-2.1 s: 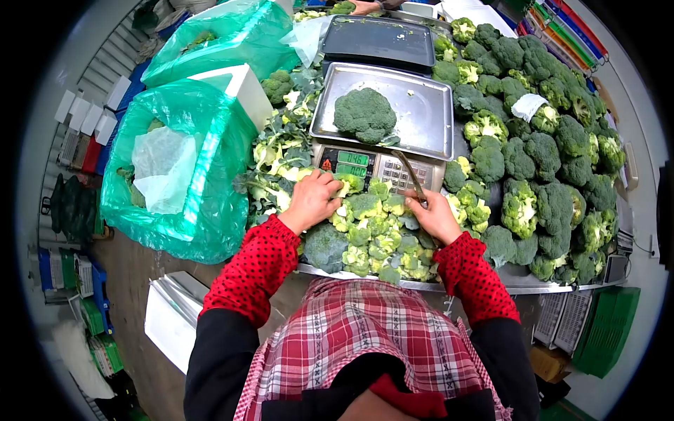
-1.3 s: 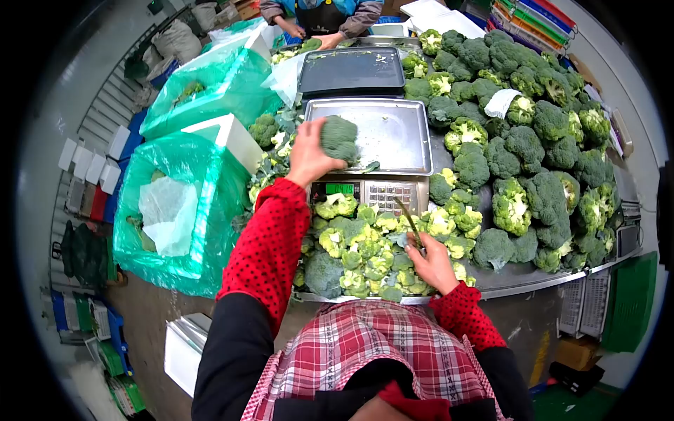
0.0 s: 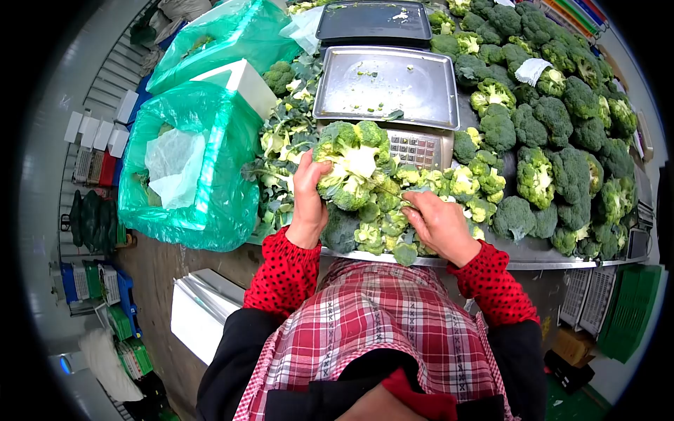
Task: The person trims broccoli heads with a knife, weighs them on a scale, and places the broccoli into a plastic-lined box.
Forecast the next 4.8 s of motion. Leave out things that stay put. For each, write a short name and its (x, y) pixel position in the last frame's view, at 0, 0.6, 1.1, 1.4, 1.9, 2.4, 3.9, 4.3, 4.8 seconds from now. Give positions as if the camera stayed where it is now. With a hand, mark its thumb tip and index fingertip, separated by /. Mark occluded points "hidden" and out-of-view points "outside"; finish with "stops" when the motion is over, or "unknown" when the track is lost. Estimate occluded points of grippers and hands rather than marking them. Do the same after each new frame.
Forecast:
curved knife: (398, 197) (393, 186) (389, 188) (395, 198) (410, 200) (416, 201) (486, 212) (528, 206) (442, 210)
broccoli head: (353, 164) (347, 170) (354, 178) (360, 186) (380, 186) (383, 194) (417, 193) (403, 173) (411, 158)
broccoli floret chunk: hidden hidden hidden hidden hidden hidden (449, 190) (474, 211) hidden
left hand: (325, 165)/(329, 145) (323, 184)/(315, 144) (329, 184)/(328, 158) (343, 188)/(336, 165) (368, 192)/(356, 165) (374, 205)/(359, 174) (386, 188)/(393, 170) (375, 170)/(383, 166) (380, 165)/(381, 140)
right hand: (406, 212)/(408, 197) (405, 204)/(409, 192) (401, 207)/(412, 197) (410, 214)/(417, 208) (440, 216)/(438, 207) (450, 207)/(442, 184) (448, 202)/(468, 184) (476, 211)/(480, 196) (441, 220)/(447, 210)

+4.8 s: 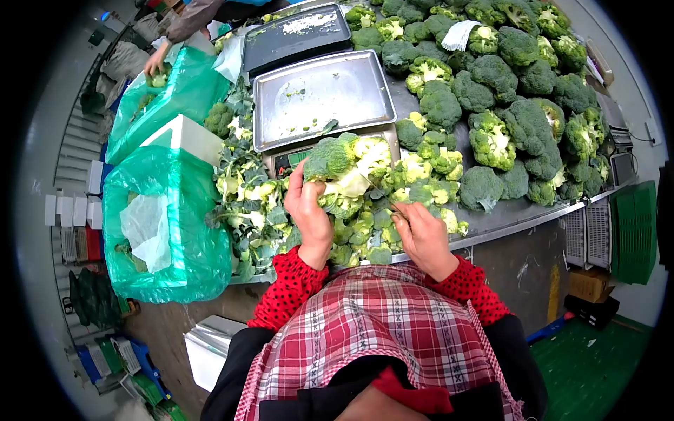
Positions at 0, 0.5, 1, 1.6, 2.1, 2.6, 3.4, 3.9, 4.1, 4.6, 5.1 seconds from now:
curved knife: (391, 208) (403, 194) (413, 182) (383, 97) (328, 77) (542, 74) (417, 136) (344, 146) (316, 138) (325, 178) (314, 196)
broccoli head: (345, 168) (359, 180) (322, 99) (306, 104) (309, 102) (532, 24) hidden hidden hidden hidden hidden
thin white paper sheet: (146, 232) (146, 232) (146, 232) (146, 232) (146, 232) (146, 232) (146, 232) (176, 259) (163, 246) stops
left hand: (316, 185)/(313, 160) (333, 188)/(324, 167) (314, 115)/(309, 90) (244, 159)/(235, 153) (293, 124)/(275, 122) (388, 234)/(406, 205) (204, 211)/(194, 192) (191, 248)/(195, 244) (175, 195)/(170, 192) (179, 183)/(175, 178) (173, 189)/(160, 176)
right hand: (393, 218)/(396, 207) (397, 209)/(405, 206) (409, 206)/(411, 203) (375, 138)/(377, 107) (331, 115)/(329, 81) (544, 47)/(535, 48) (400, 162)/(403, 152) (338, 179)/(341, 165) (312, 177)/(317, 163) (318, 209)/(323, 195) (313, 229)/(316, 215)

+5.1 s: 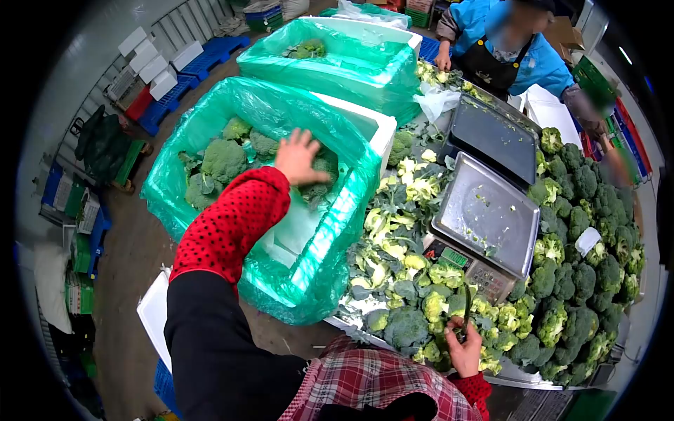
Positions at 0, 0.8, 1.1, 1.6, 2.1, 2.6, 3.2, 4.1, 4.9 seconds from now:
curved knife: (467, 308) (459, 319) (452, 316) (425, 324) (411, 271) (401, 265) (403, 258) (406, 247) (438, 250)
broccoli head: (319, 174) (281, 173) (269, 186) (250, 205) (376, 243) (380, 255) (371, 236) (376, 255) (397, 278)
left hand: (320, 174)/(314, 147) (293, 179)/(275, 141) (275, 184)/(257, 149) (247, 195)/(218, 173) (382, 256)/(333, 221) (383, 256)/(349, 249) (375, 240)/(347, 243) (366, 264)/(354, 248) (378, 310)/(373, 265)
right hand: (449, 331)/(455, 322) (439, 338)/(445, 328) (435, 333)/(441, 322) (420, 329)/(422, 316) (415, 292)/(420, 278) (413, 288)/(416, 279) (407, 255)/(408, 250) (418, 263)/(422, 265) (427, 279)/(420, 268)

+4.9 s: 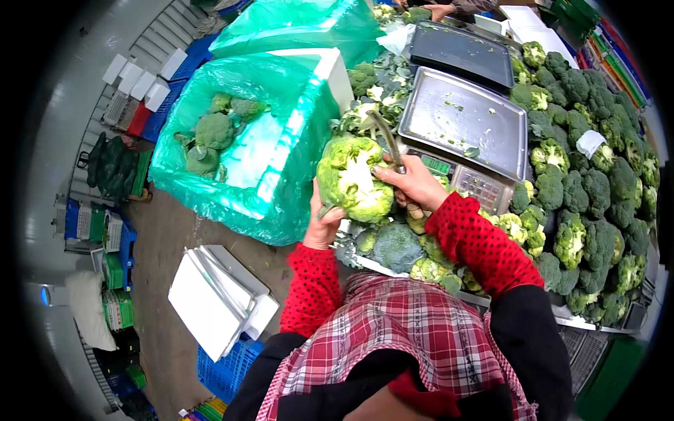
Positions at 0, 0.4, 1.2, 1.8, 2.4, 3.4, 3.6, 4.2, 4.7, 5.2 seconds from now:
curved knife: (388, 141) (441, 217) (499, 238) (487, 255) (485, 259) (510, 252) (515, 257) (526, 270) (525, 239) (547, 227)
broccoli head: (355, 178) (404, 204) (471, 215) (465, 220) (464, 223) (467, 218) (477, 211) (478, 142) (478, 142) (512, 146)
left hand: (334, 206)/(331, 170) (396, 204)/(388, 176) (468, 234)/(457, 192) (464, 218)/(460, 201) (465, 225)/(458, 203) (469, 208)/(468, 201) (484, 198)/(483, 183) (478, 137)/(472, 101) (466, 141)/(439, 96) (512, 168)/(507, 119)
right hand: (378, 169)/(379, 166) (448, 229)/(450, 218) (491, 251)/(488, 246) (482, 271)/(480, 274) (482, 270)/(482, 272) (496, 270)/(490, 277) (505, 272)/(496, 281) (511, 286)/(513, 284) (507, 256)/(511, 247) (530, 241)/(529, 228)

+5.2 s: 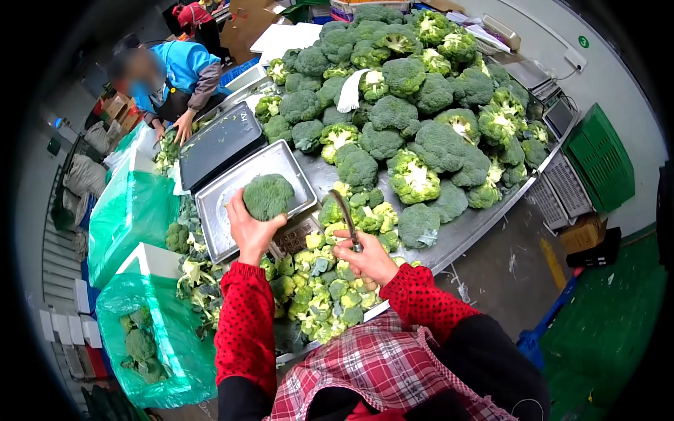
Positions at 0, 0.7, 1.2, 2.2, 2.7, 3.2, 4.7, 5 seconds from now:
curved knife: (347, 219) (464, 41) (401, 105) (264, 270) (249, 280) (220, 312) hidden (219, 293)
broccoli head: (269, 197) (428, 15) hidden hidden hidden hidden hidden hidden
large broccoli head: (140, 344) (140, 344) (140, 344) (141, 342) (122, 334) (127, 340) (210, 312) (211, 320)
left hand: (277, 216)/(239, 191) (344, 299)/(334, 261) (330, 324)/(327, 306) (148, 348)/(132, 329) (130, 339)/(111, 340) (116, 349)/(121, 341) (192, 317)/(206, 320) (190, 336)/(196, 318)
right hand: (335, 252)/(336, 236) (454, 29)/(447, 35) (321, 251)/(315, 233) (277, 291)/(260, 268) (254, 296)/(248, 284) (228, 324)/(220, 312) (234, 310)/(236, 307) (235, 294)/(237, 295)

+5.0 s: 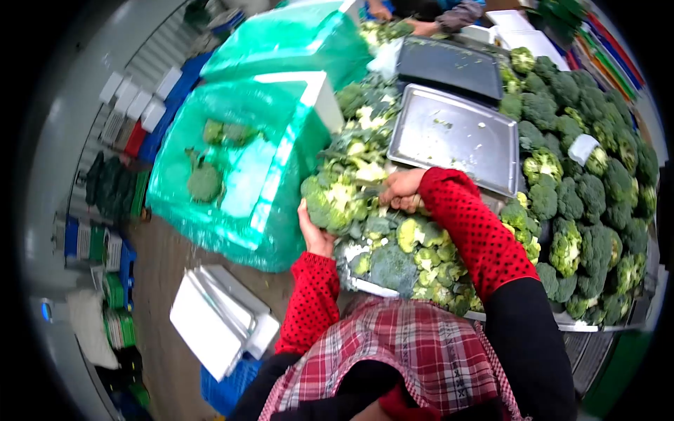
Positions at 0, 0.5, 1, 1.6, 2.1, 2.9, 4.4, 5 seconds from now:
curved knife: (371, 185) (341, 155) (440, 194) (442, 262) (443, 264) (455, 256) (449, 247) (463, 245)
large broccoli head: (334, 200) (317, 199) (392, 219) (420, 232) (427, 234) (430, 225) (438, 217) (451, 221)
left hand: (302, 198)/(321, 186) (276, 216)/(291, 187) (360, 210)/(362, 192) (406, 236)/(388, 212) (415, 231)/(396, 210) (424, 211)/(405, 191) (425, 229)/(414, 188) (438, 244)/(432, 194)
right hand: (387, 200)/(386, 203) (345, 175)/(345, 174) (416, 231)/(427, 204) (441, 277)/(447, 274) (448, 280)/(448, 286) (466, 267)/(475, 265) (470, 265)/(479, 262) (488, 262)/(494, 258)

